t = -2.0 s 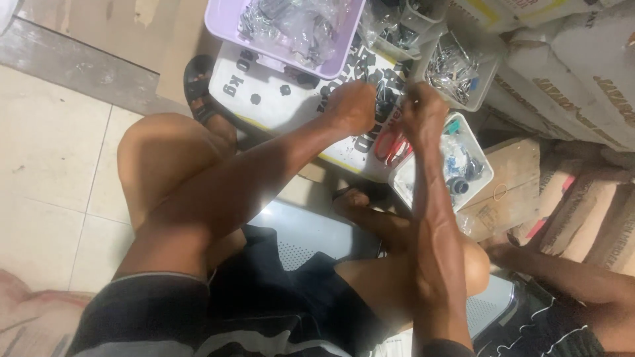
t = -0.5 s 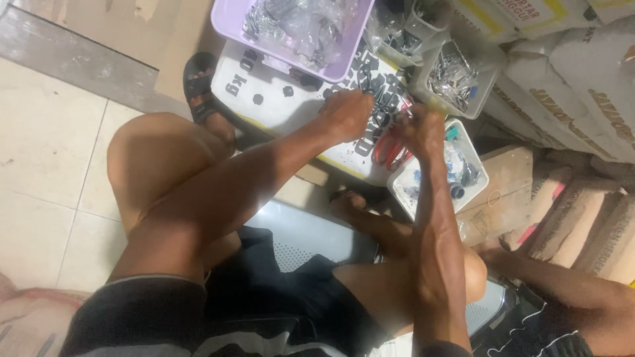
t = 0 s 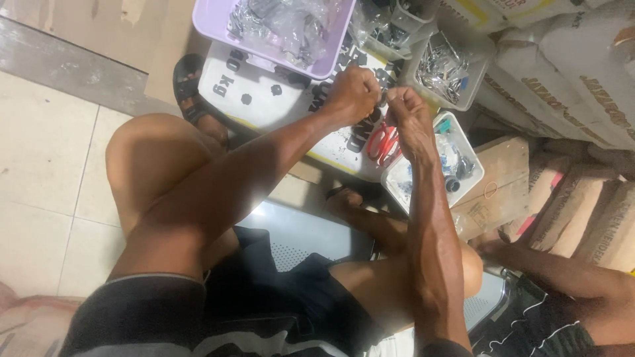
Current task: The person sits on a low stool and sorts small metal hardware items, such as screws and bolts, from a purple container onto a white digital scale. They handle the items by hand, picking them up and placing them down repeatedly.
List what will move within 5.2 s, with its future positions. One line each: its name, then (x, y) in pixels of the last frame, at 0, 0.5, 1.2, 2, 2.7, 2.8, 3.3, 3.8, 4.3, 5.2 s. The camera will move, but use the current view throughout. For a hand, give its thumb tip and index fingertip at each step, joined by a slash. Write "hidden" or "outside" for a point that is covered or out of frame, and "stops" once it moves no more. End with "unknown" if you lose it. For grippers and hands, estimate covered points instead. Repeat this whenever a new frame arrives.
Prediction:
small silver screw: (385, 96) (383, 96) (386, 87) (389, 77) hidden hidden hidden hidden hidden hidden
left hand: (375, 91)/(378, 97) (377, 83)/(382, 87) (385, 87)/(388, 94) (384, 56)/(388, 66) (347, 106)/(345, 108) (342, 123)/(341, 125) (342, 144)/(346, 135) (347, 146)/(350, 137) (349, 139)/(351, 134) (378, 95)/(379, 102)
right hand: (389, 93)/(388, 99) (393, 90)/(389, 102) (395, 93)/(394, 101) (391, 81)/(390, 69) (401, 107)/(399, 110) (405, 108)/(404, 102) (400, 115)/(410, 105) (392, 128)/(400, 106) (400, 110)/(400, 113) (414, 101)/(405, 104)

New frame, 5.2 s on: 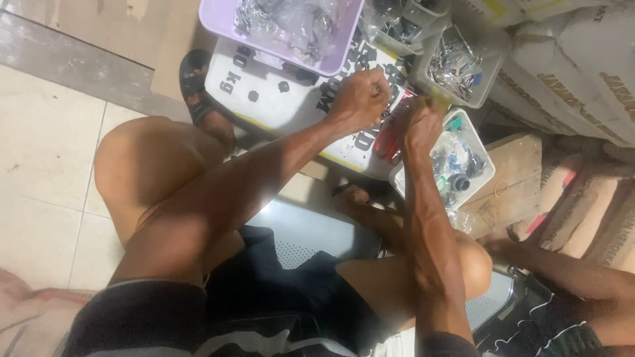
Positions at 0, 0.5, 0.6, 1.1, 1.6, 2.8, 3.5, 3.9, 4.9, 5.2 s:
small silver screw: hidden (410, 93) (407, 86) (401, 91) (392, 90) hidden hidden hidden hidden hidden
left hand: (387, 95)/(388, 101) (378, 91)/(384, 92) (377, 89)/(382, 88) (381, 85)/(381, 86) (380, 82)/(384, 86) (329, 106)/(329, 103) (331, 100)/(332, 99) (366, 94)/(371, 93) (391, 89)/(392, 97) (398, 93)/(395, 104)
right hand: (424, 100)/(414, 102) (417, 97)/(417, 104) (417, 92)/(421, 98) (405, 95)/(406, 104) (397, 95)/(390, 92) (403, 117)/(404, 105) (413, 104)/(408, 101) (387, 108)/(384, 110) (391, 109)/(398, 85) (403, 106)/(414, 111)

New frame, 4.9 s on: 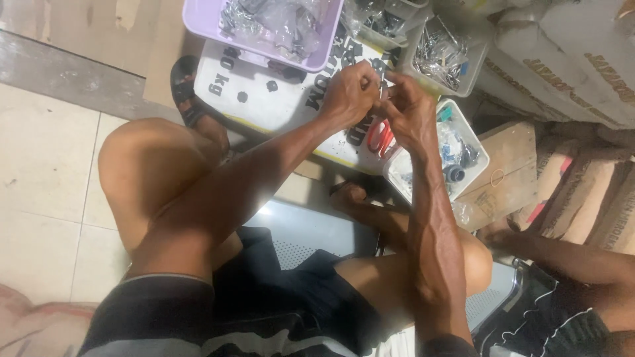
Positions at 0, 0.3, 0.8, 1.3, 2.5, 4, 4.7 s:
left hand: (377, 80)/(378, 88) (384, 84)/(382, 95) (405, 72)/(399, 81) (371, 87)/(368, 92) (381, 81)/(377, 80) (354, 99)/(355, 103) (363, 107)/(356, 116)
right hand: (377, 99)/(383, 75) (389, 95)/(401, 101) (372, 109)/(379, 125) (366, 103)/(371, 113) (380, 84)/(380, 88) (400, 112)/(398, 106) (385, 113)/(382, 109)

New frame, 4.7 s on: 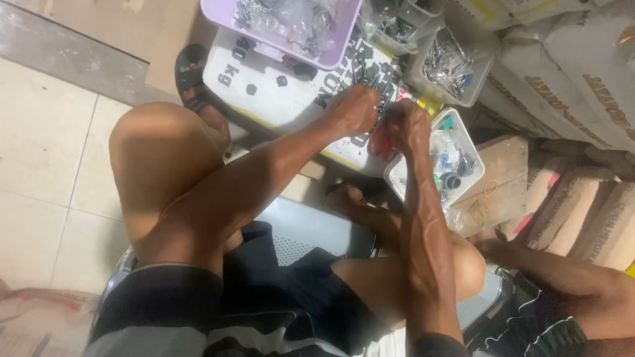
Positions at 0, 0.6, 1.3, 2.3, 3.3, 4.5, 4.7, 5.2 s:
left hand: (371, 108)/(364, 117) (384, 102)/(379, 110) (386, 92)/(383, 103) (373, 98)/(372, 100) (381, 101)/(382, 108) (388, 92)/(378, 88) (378, 94)/(374, 91) (400, 97)/(398, 101)
right hand: (391, 116)/(388, 112) (407, 96)/(408, 91) (396, 103)/(396, 101) (396, 110)/(395, 108) (401, 100)/(403, 94) (427, 128)/(436, 123) (408, 125)/(407, 125) (387, 110)/(383, 109)

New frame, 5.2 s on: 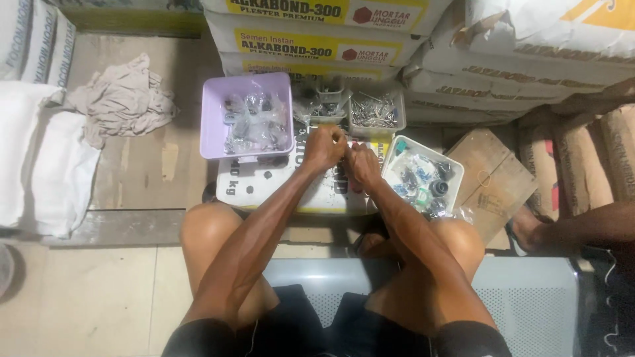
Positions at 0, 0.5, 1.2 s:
left hand: (341, 143)/(343, 146) (346, 151)/(352, 142) (329, 149)/(332, 150)
right hand: (351, 158)/(350, 159) (353, 143)/(355, 137) (349, 140)/(351, 133)

